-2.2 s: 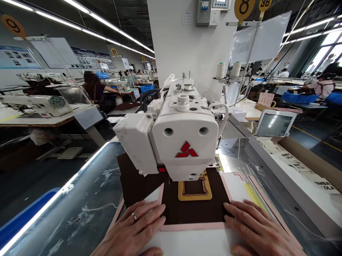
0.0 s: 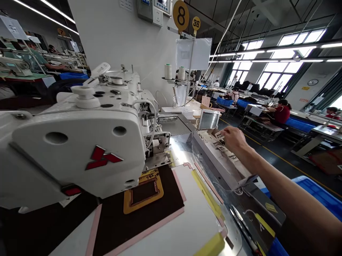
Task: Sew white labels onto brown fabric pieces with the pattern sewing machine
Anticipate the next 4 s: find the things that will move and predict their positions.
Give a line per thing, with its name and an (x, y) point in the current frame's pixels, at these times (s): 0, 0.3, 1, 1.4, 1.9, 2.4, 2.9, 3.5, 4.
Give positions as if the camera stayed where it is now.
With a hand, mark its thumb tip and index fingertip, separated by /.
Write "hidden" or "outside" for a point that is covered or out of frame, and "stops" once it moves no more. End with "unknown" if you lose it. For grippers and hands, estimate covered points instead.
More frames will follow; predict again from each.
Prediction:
white printed label: (219, 134) (187, 156) (141, 196) (134, 199) (135, 199) (134, 199) (140, 197) (133, 200) (133, 201)
right hand: (220, 132)/(222, 133) (189, 152)/(193, 157) (147, 190)/(148, 194) (139, 214)/(135, 203) (144, 226)/(135, 205) (142, 236)/(135, 206) (152, 228)/(144, 203) (142, 231)/(133, 209) (146, 244)/(129, 205)

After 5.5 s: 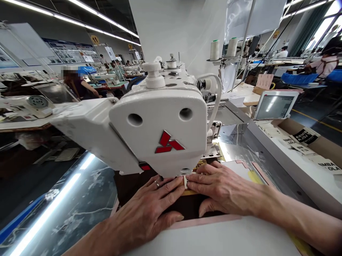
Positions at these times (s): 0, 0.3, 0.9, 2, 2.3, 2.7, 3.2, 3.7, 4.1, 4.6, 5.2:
brown fabric piece: (190, 203) (190, 203) (184, 202) (183, 200) (183, 192) (183, 193) (181, 199) (179, 209) (180, 203) (177, 204) (176, 204)
white printed label: (185, 182) (188, 182) (187, 183) (186, 181) (186, 176) (186, 177) (184, 177) (177, 184) (179, 180) (178, 182) (177, 184)
left hand: (176, 214)/(187, 188) (169, 220)/(177, 193) (169, 221)/(177, 196) (167, 213)/(176, 191) (168, 203)/(176, 184) (168, 204)/(175, 185) (161, 208)/(170, 189) (168, 210)/(178, 189) (175, 211)/(187, 184) (175, 211)/(187, 188) (173, 211)/(185, 189)
right hand: (197, 219)/(185, 189) (197, 217)/(188, 190) (195, 214)/(188, 191) (194, 200)/(187, 187) (194, 187)/(186, 180) (194, 186)/(186, 181) (199, 190)/(190, 180) (194, 217)/(186, 200) (190, 214)/(182, 198) (191, 214)/(182, 198) (196, 218)/(187, 195)

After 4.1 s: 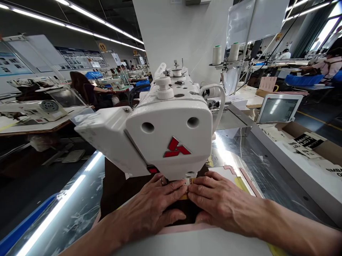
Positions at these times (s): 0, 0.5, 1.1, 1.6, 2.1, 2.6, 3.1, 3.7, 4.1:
brown fabric piece: (187, 205) (186, 206) (186, 206) (188, 205) (189, 203) (189, 203) (189, 191) (190, 193) (195, 202)
white printed label: (184, 183) (183, 184) (182, 186) (181, 187) (181, 186) (182, 185) (181, 179) (182, 180) (195, 183)
left hand: (181, 213)/(192, 186) (180, 213)/(192, 191) (178, 213)/(190, 191) (179, 213)/(189, 191) (179, 213)/(190, 190) (178, 210)/(189, 190) (181, 196)/(185, 179) (182, 197)/(187, 179) (167, 207)/(175, 196)
right hand: (195, 217)/(187, 200) (196, 216)/(188, 200) (202, 220)/(193, 198) (227, 208)/(216, 189) (224, 205)/(215, 191) (225, 204)/(217, 188) (227, 200)/(219, 186) (228, 200)/(220, 187) (234, 196)/(225, 185)

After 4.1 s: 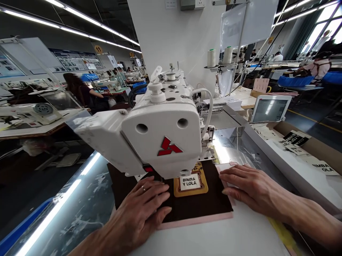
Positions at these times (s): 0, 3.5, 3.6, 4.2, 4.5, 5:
brown fabric piece: (190, 199) (115, 177) stops
small white backing sheet: hidden (287, 163) (233, 202) (192, 207) (189, 198) (190, 187)
right hand: (227, 192)/(218, 182) (299, 175)/(314, 191) (248, 201)/(261, 214) (205, 233)/(196, 213) outside/(191, 206) outside/(195, 213)

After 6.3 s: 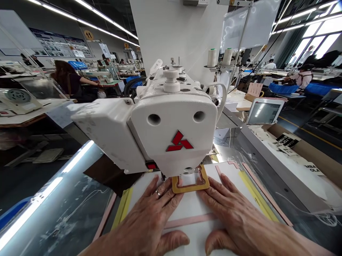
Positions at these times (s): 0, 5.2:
right hand: (205, 241)/(195, 192) outside

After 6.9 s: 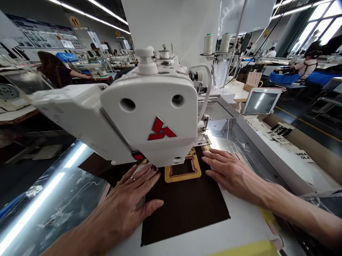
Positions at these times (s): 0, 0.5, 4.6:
brown fabric piece: (183, 196) (183, 184) (177, 182)
left hand: (157, 201)/(160, 171) (153, 201)/(161, 180) (191, 224)/(193, 215)
right hand: (210, 174)/(201, 161) (216, 188)/(205, 177) (206, 202)/(215, 204)

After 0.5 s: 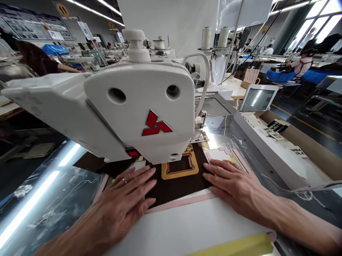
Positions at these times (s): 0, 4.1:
left hand: (149, 199)/(156, 178) (187, 222)/(190, 212)
right hand: (213, 184)/(202, 174) (202, 199)/(211, 201)

